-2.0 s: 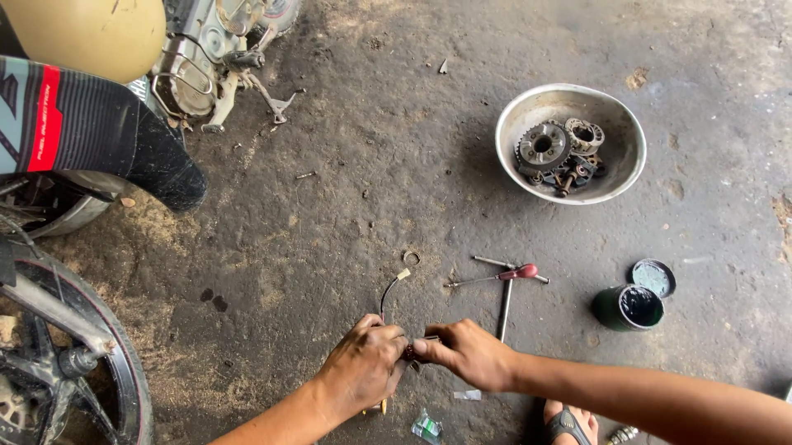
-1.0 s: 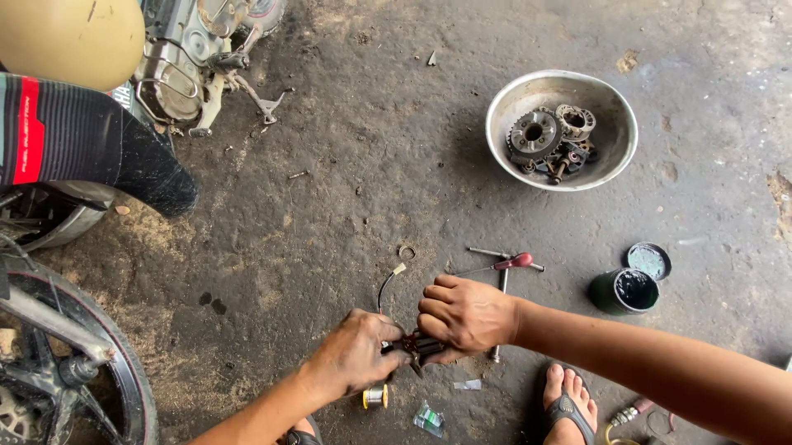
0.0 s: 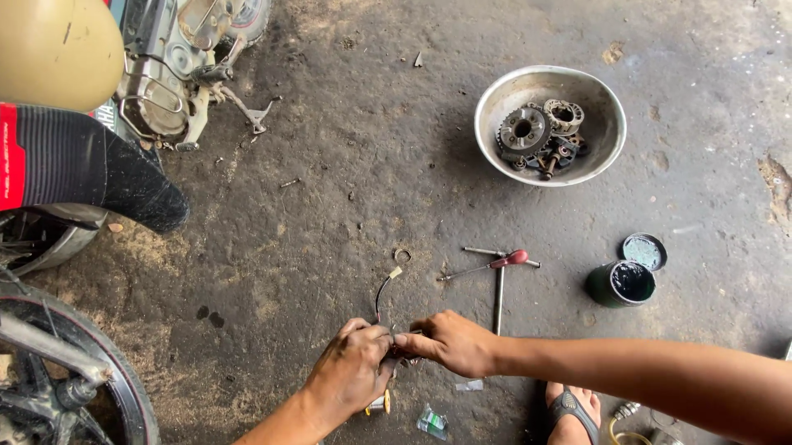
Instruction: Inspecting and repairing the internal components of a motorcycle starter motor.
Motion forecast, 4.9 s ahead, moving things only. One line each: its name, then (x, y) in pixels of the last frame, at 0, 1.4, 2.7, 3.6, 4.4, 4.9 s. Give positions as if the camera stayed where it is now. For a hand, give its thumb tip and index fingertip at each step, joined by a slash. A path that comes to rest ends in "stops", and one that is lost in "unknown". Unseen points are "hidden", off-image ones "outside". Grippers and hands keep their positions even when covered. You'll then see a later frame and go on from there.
starter motor armature with copper windings: (403, 345) (418, 363) (420, 366) (404, 351) (421, 364) (404, 349)
left hand: (388, 360)/(393, 346) (400, 376)/(405, 364) (401, 382)/(401, 371) (396, 369)/(402, 354) (403, 379)/(396, 370) (398, 366)/(395, 352)
right hand: (401, 338)/(414, 356) (425, 384)/(424, 342) (422, 395)/(430, 351) (409, 380)/(427, 349) (428, 401)/(434, 354) (402, 346)/(416, 348)

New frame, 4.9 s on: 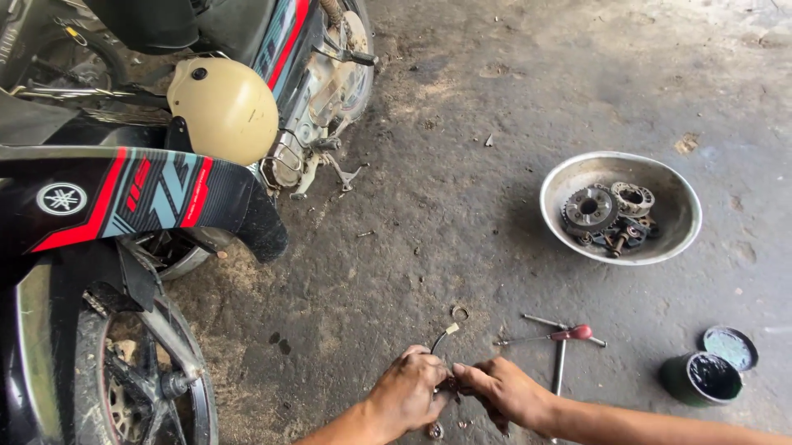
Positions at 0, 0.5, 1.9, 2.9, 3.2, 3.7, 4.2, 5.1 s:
starter motor armature with copper windings: (455, 383) (461, 379) (476, 413) (456, 391) (469, 410) (462, 401) (454, 395) (455, 394)
left hand: (449, 400)/(446, 386) (449, 393)/(445, 378) (453, 429)/(449, 413) (438, 403)/(444, 387) (448, 422)/(449, 407) (447, 419)/(446, 409) (441, 407)/(443, 395) (441, 404)/(443, 394)
right hand: (455, 377)/(466, 384) (463, 373)/(471, 389) (482, 434)/(482, 392) (461, 399)/(464, 391) (480, 433)/(474, 390) (469, 437)/(478, 403) (452, 385)/(458, 406) (457, 377)/(459, 406)

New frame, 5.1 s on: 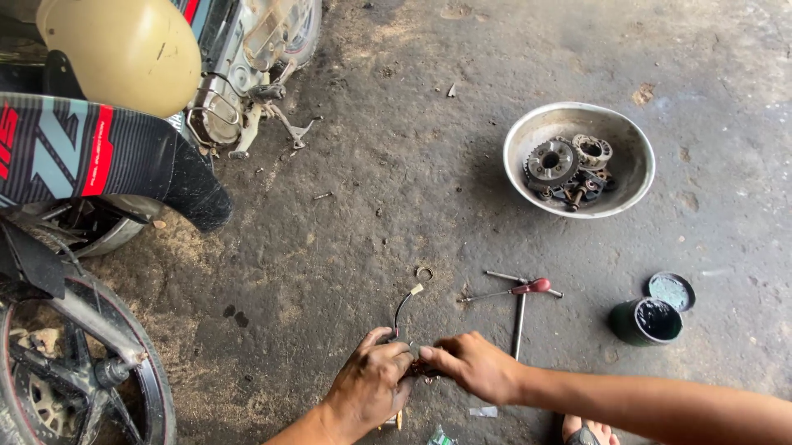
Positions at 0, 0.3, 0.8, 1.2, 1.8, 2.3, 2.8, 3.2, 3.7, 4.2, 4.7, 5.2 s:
starter motor armature with copper windings: (424, 366) (427, 362) (456, 370) (444, 386) (417, 406) (418, 403) (429, 392) (431, 391) (428, 385) stops
left hand: (410, 376)/(413, 367) (406, 377)/(407, 366) (384, 373)/(382, 344) (401, 401)/(407, 375) (401, 395)/(406, 387) (401, 395)/(406, 387) (409, 415)/(406, 392) (417, 414)/(410, 389) (411, 409)/(406, 387) (406, 404)/(402, 382) stops
right hand: (427, 350)/(428, 378) (418, 364)/(427, 356) (452, 348)/(439, 383) (451, 375)/(438, 400) (419, 430)/(412, 419) (422, 422)/(412, 416) (436, 366)/(434, 389) (439, 358)/(429, 392) (440, 359)/(428, 382) (440, 373)/(421, 370) (439, 388)/(424, 373) (438, 395)/(424, 363)

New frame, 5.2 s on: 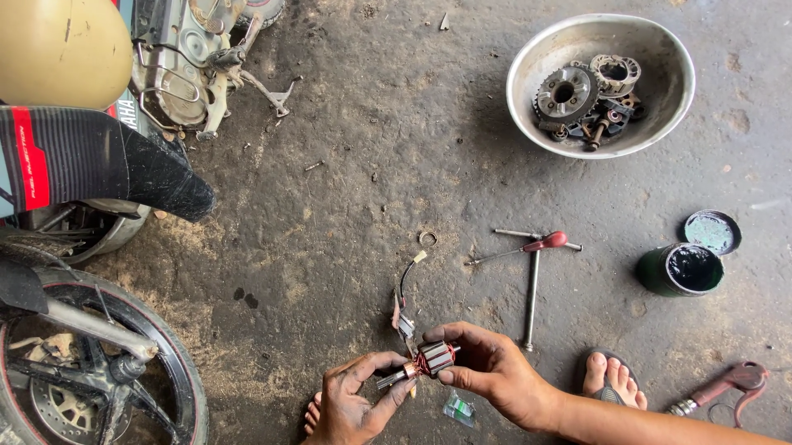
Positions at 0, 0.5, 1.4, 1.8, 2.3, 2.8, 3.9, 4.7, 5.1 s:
starter motor armature with copper windings: (429, 360) (431, 361) (431, 362) (453, 342) (475, 321) (476, 318) (453, 319) (430, 319) (358, 366)
strip of brown sandpaper: (396, 313) (396, 313) (396, 313) (396, 313) (396, 313) (396, 313) (396, 313) (360, 320) (306, 381)
left hand: (409, 384)/(403, 362) (410, 386)/(404, 360) (410, 379)/(408, 355) (421, 392)/(408, 348) (319, 387)/(309, 398) (327, 377)/(316, 385) (394, 378)/(386, 365) (365, 322)/(362, 316) (314, 380)/(315, 371)
right hand: (442, 375)/(428, 341) (444, 380)/(434, 351) (441, 386)/(430, 345) (459, 359)/(457, 326) (481, 328)/(478, 316) (479, 328)/(471, 311) (457, 329)/(452, 314) (433, 324)/(429, 314) (362, 380)/(341, 357)

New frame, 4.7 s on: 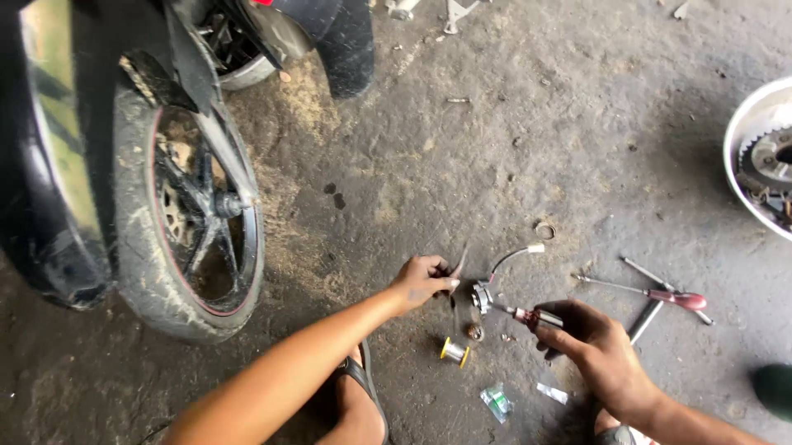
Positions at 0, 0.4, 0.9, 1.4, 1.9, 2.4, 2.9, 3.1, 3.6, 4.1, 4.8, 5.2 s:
starter motor armature with copper windings: (541, 319) (469, 320) (433, 314) (428, 309) (431, 307) (436, 308) (434, 309) (428, 307) (427, 312) (423, 301) (427, 296) (430, 299)
strip of brown sandpaper: (454, 279) (413, 305) (410, 318) (409, 321) (409, 303) hidden hidden hidden hidden hidden hidden hidden
left hand: (454, 284)/(453, 277) (412, 307)/(413, 300) (414, 331)/(415, 311) (402, 308)/(402, 306) (413, 315)/(411, 285) (405, 311)/(414, 295) (412, 315)/(414, 307) (402, 298)/(409, 292) (407, 314)/(407, 303) (402, 303)/(409, 283) (411, 302)/(406, 300) (416, 308)/(410, 305)
right hand: (545, 325)/(538, 313) (472, 334)/(452, 303) (436, 327)/(427, 306) (428, 327)/(421, 295) (433, 330)/(431, 298) (430, 329)/(433, 304) (425, 332)/(426, 308) (428, 313)/(437, 303) (422, 312)/(430, 310) (429, 295)/(432, 309) (423, 326)/(424, 291) (423, 329)/(418, 291)

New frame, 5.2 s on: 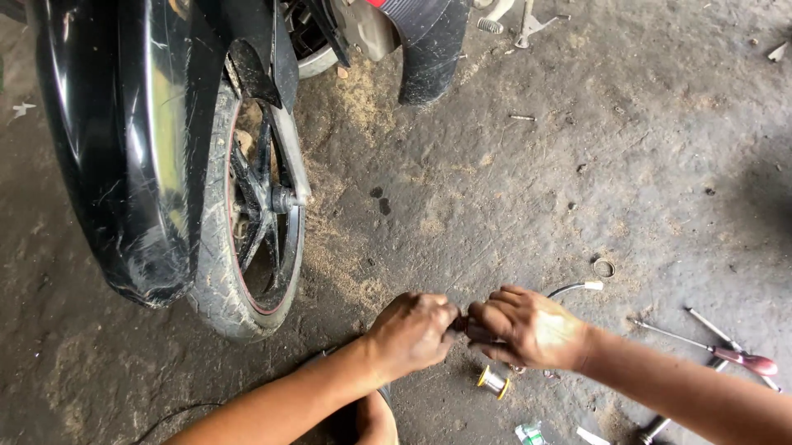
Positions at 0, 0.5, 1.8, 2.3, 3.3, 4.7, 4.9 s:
starter motor armature with copper windings: (471, 326) (469, 311) (408, 351) (400, 364) (408, 365) (407, 386) (404, 383)
left hand: (451, 331)/(444, 326) (442, 312)/(439, 314) (392, 384)/(378, 367) (378, 377)/(372, 346) (385, 380)/(384, 362) (388, 396)/(385, 386) (384, 396)/(384, 381)
right hand: (469, 361)/(465, 318) (465, 338)/(484, 318) (430, 374)/(432, 345) (390, 374)/(405, 356) (403, 398)/(414, 375) (406, 396)/(414, 371) (395, 404)/(403, 380)

